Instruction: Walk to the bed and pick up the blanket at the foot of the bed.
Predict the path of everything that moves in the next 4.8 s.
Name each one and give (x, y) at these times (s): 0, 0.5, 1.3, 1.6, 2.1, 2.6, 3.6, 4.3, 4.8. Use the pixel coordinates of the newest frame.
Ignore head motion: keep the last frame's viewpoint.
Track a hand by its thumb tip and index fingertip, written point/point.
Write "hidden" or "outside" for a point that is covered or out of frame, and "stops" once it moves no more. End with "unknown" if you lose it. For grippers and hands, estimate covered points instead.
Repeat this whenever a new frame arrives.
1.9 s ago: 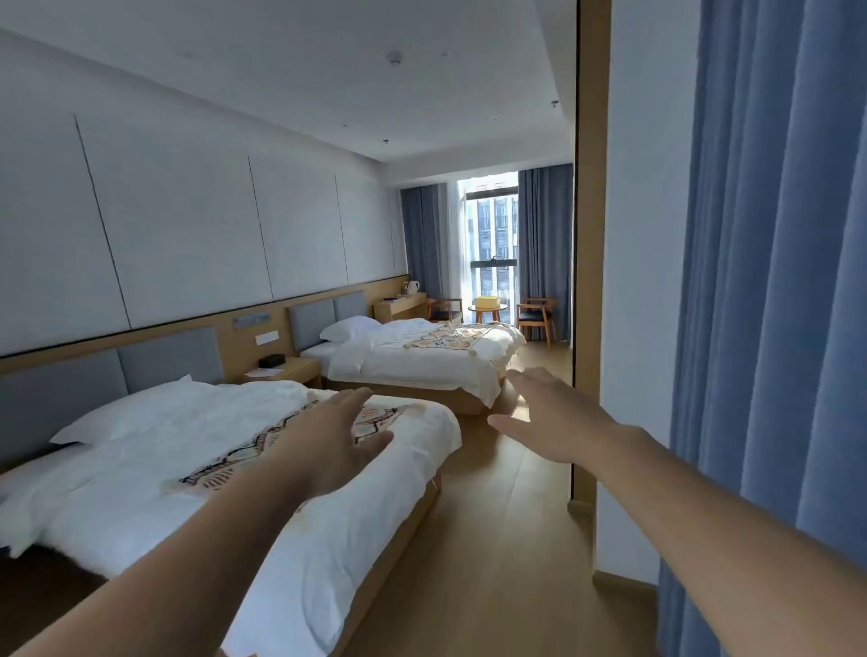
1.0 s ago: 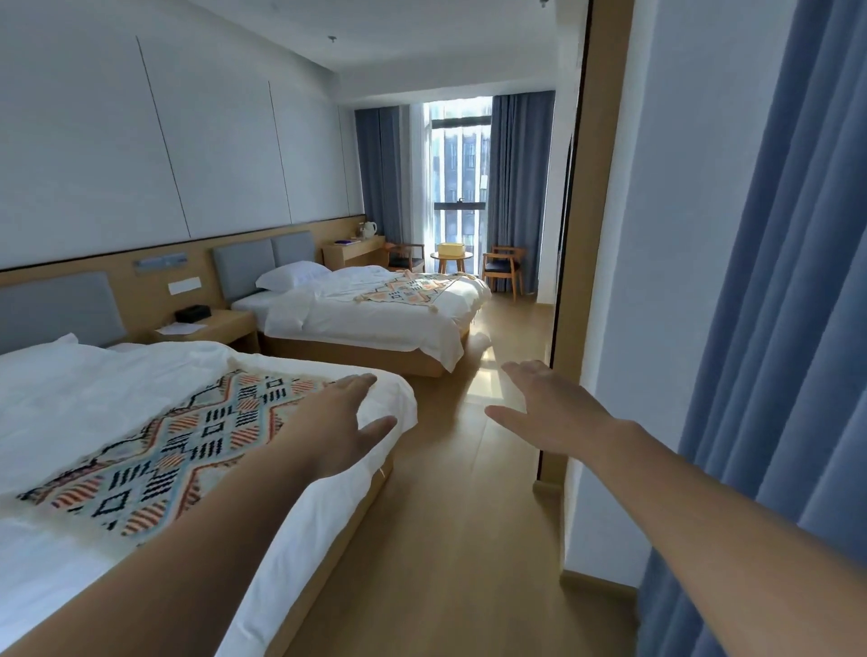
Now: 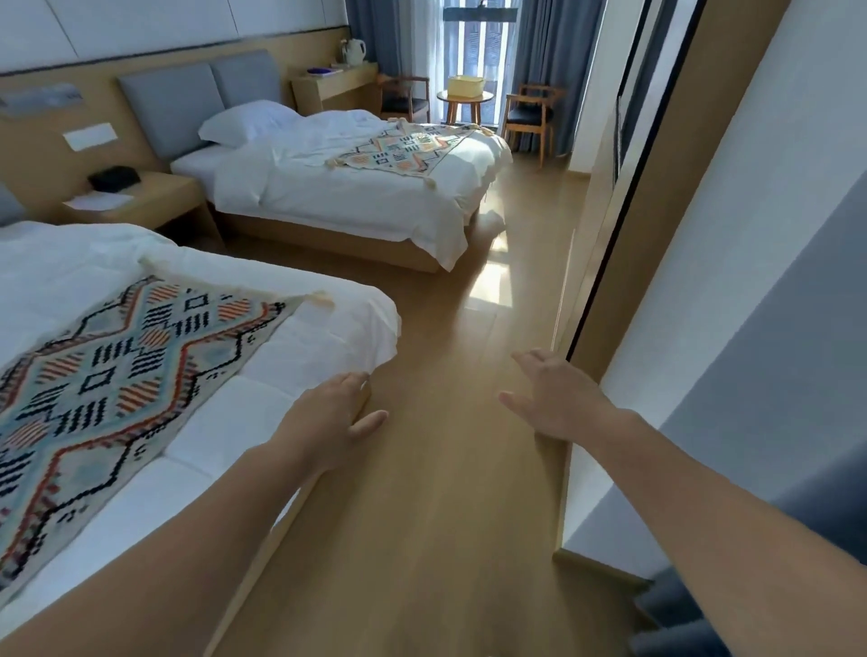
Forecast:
left hand: (386, 413)/(366, 370) (396, 304)/(374, 287) (364, 221)/(351, 218) (371, 207)/(356, 208) (346, 192)/(329, 197) (288, 184)/(272, 190) (238, 227)/(231, 237) (242, 288)/(223, 297) (264, 298)/(259, 307)
right hand: (498, 393)/(512, 350) (480, 281)/(485, 260) (427, 197)/(427, 187) (422, 173)/(417, 167) (377, 153)/(367, 150) (302, 153)/(292, 153) (209, 206)/(197, 213) (188, 275)/(175, 285) (167, 277)/(158, 287)

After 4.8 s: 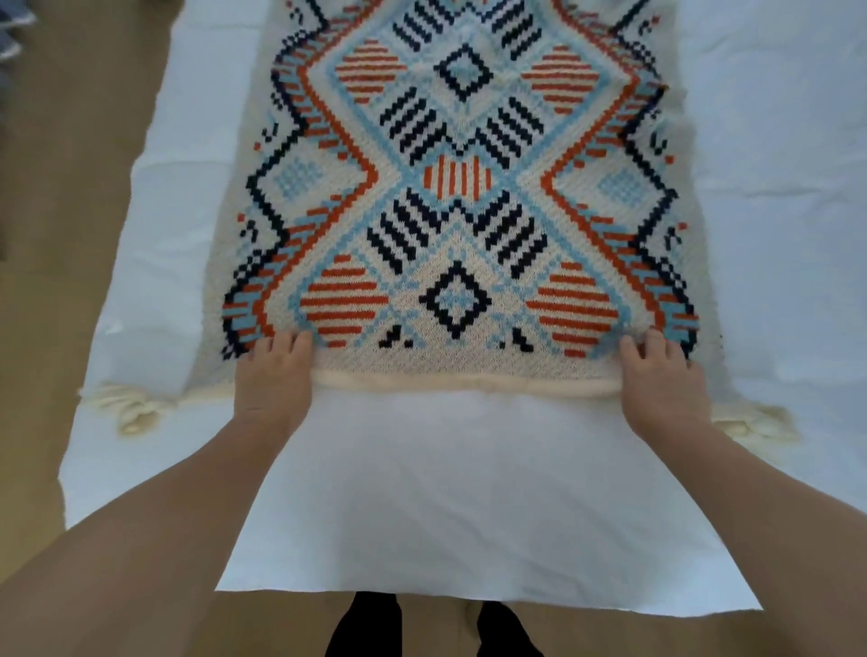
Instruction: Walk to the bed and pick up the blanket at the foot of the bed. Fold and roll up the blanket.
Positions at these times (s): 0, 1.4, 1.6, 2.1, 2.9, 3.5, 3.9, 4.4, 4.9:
patterned knit blanket with tassels: (458, 149) (448, 347) (476, 439) (500, 518) (467, 265) (473, 240) (471, 251) (469, 254) (476, 363)
left hand: (294, 371)/(301, 344) outside outside outside (223, 294)/(245, 296) (357, 431)/(356, 384) (303, 443)/(327, 395) (258, 450)/(288, 432) (176, 644)/(247, 597)
right hand: (640, 383)/(628, 344) outside outside outside (836, 412)/(820, 416) (628, 468)/(637, 396) (680, 474)/(671, 413) (717, 476)/(695, 468) (834, 642)/(799, 622)

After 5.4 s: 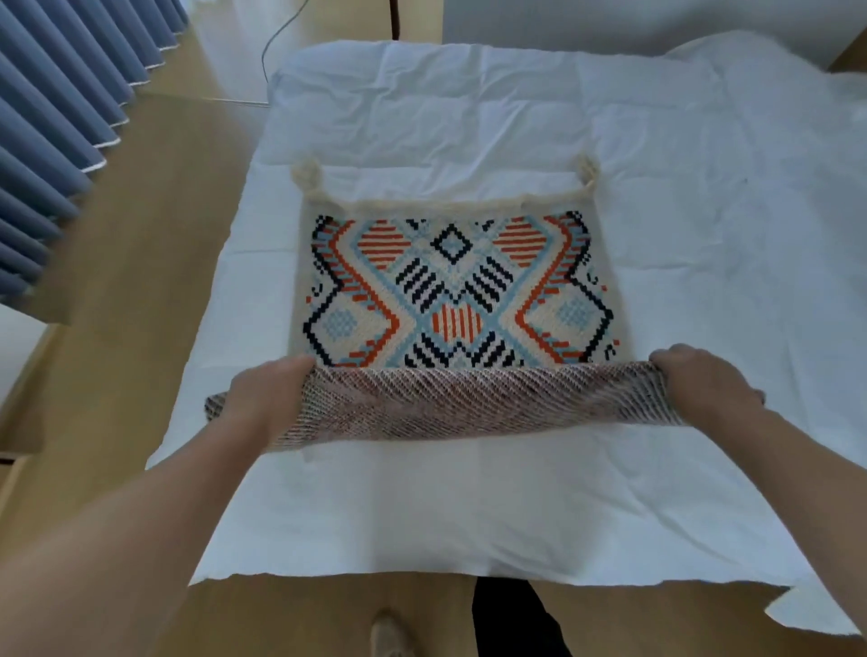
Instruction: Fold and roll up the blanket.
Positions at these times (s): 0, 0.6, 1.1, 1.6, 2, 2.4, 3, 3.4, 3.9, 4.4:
patterned knit blanket with tassels: (457, 332) (465, 288) (456, 295) (457, 288) (460, 233) (456, 214) (458, 226) (457, 229) (442, 213) (389, 211)
left hand: (303, 375)/(310, 374) (335, 275)/(344, 261) (370, 398)/(371, 356) (321, 357)/(332, 349) (311, 265)/(315, 249) (315, 191)/(324, 183) (416, 252)/(410, 229) (459, 269)/(459, 233) (481, 254)/(461, 225) (350, 240)/(347, 235)
right hand: (673, 373)/(659, 367) (584, 257)/(573, 251) (567, 389)/(562, 344) (606, 346)/(593, 340) (611, 229)/(605, 220) (596, 177)/(592, 176) (533, 252)/(542, 236) (565, 232)/(575, 255) (522, 186)/(529, 177) (375, 247)/(369, 232)

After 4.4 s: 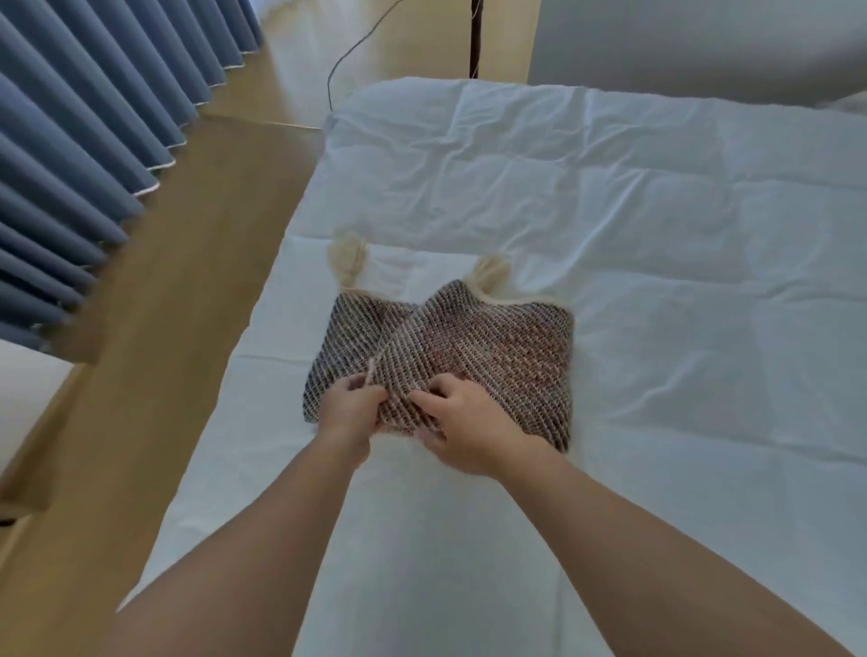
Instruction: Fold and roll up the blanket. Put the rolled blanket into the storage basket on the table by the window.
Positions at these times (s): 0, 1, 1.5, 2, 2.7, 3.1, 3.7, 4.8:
patterned knit blanket with tassels: (447, 359) (426, 365) (426, 373) (324, 402) hidden hidden hidden hidden
left hand: (386, 398)/(384, 382) (348, 372)/(324, 366) (352, 374)/(341, 364) (196, 450)/(177, 423) unknown
right hand: (421, 424)/(415, 389) (488, 364)/(529, 369) (496, 390)/(508, 373) (437, 391)/(444, 350) unknown

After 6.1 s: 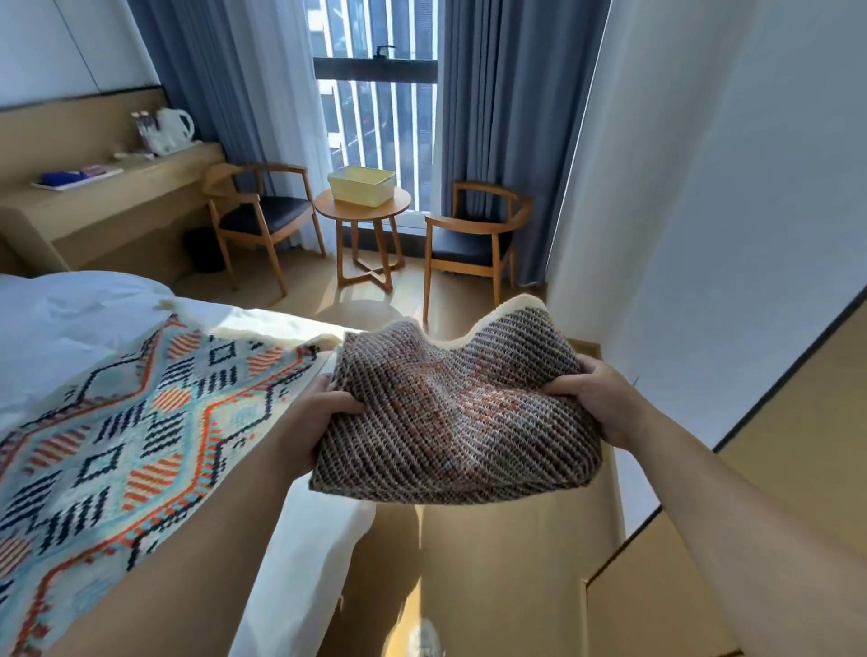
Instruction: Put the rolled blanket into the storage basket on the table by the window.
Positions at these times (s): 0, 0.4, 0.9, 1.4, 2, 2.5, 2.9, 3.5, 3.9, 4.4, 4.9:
patterned knit blanket with tassels: (457, 413) (478, 273) (496, 218) (478, 183) (425, 156) (400, 139) (379, 132) (355, 127) (363, 135) (360, 147) (359, 168)
left hand: (365, 408)/(380, 378) (417, 287)/(424, 287) (443, 234)/(443, 237) (433, 197)/(425, 201) (391, 160)/(387, 163) (372, 138)/(366, 141) (355, 133)/(350, 132) (341, 131)/(344, 126) (350, 140)/(351, 137) (348, 155)/(350, 153) (346, 177)/(346, 177)
right hand: (542, 386)/(539, 363) (534, 274)/(532, 262) (533, 217)/(531, 210) (511, 181)/(506, 176) (455, 159)/(454, 157) (424, 145)/(423, 144) (404, 140)/(402, 137) (382, 143)/(382, 140) (387, 152)/(389, 151) (379, 161)/(382, 160) (377, 179)/(386, 178)

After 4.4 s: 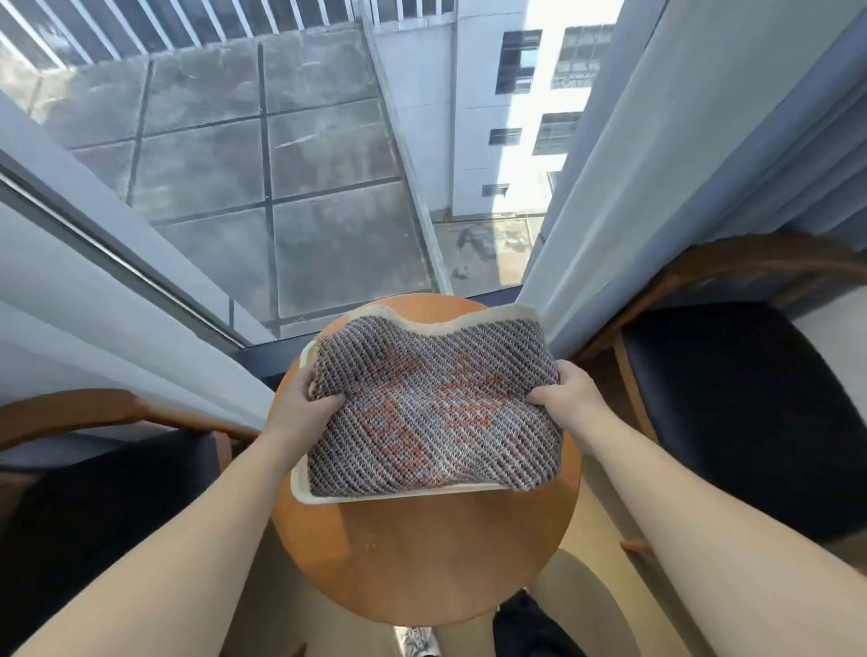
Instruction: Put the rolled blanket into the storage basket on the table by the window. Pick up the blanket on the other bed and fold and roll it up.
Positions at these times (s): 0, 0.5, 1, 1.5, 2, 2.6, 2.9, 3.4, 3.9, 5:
patterned knit blanket with tassels: (433, 406) (412, 419) (414, 417) (412, 417) (415, 419) (450, 433) (450, 433) hidden hidden hidden
left hand: (344, 396)/(338, 370) (344, 421)/(328, 402) (353, 392)/(347, 392) (358, 373)/(340, 330) (363, 395)/(362, 390) (447, 404)/(450, 377) (628, 506)/(643, 470) unknown
right hand: (526, 400)/(527, 383) (489, 410)/(497, 375) (472, 422)/(469, 371) (481, 418)/(466, 368) (474, 417)/(462, 371) (500, 410)/(501, 387) (737, 572)/(748, 522) unknown

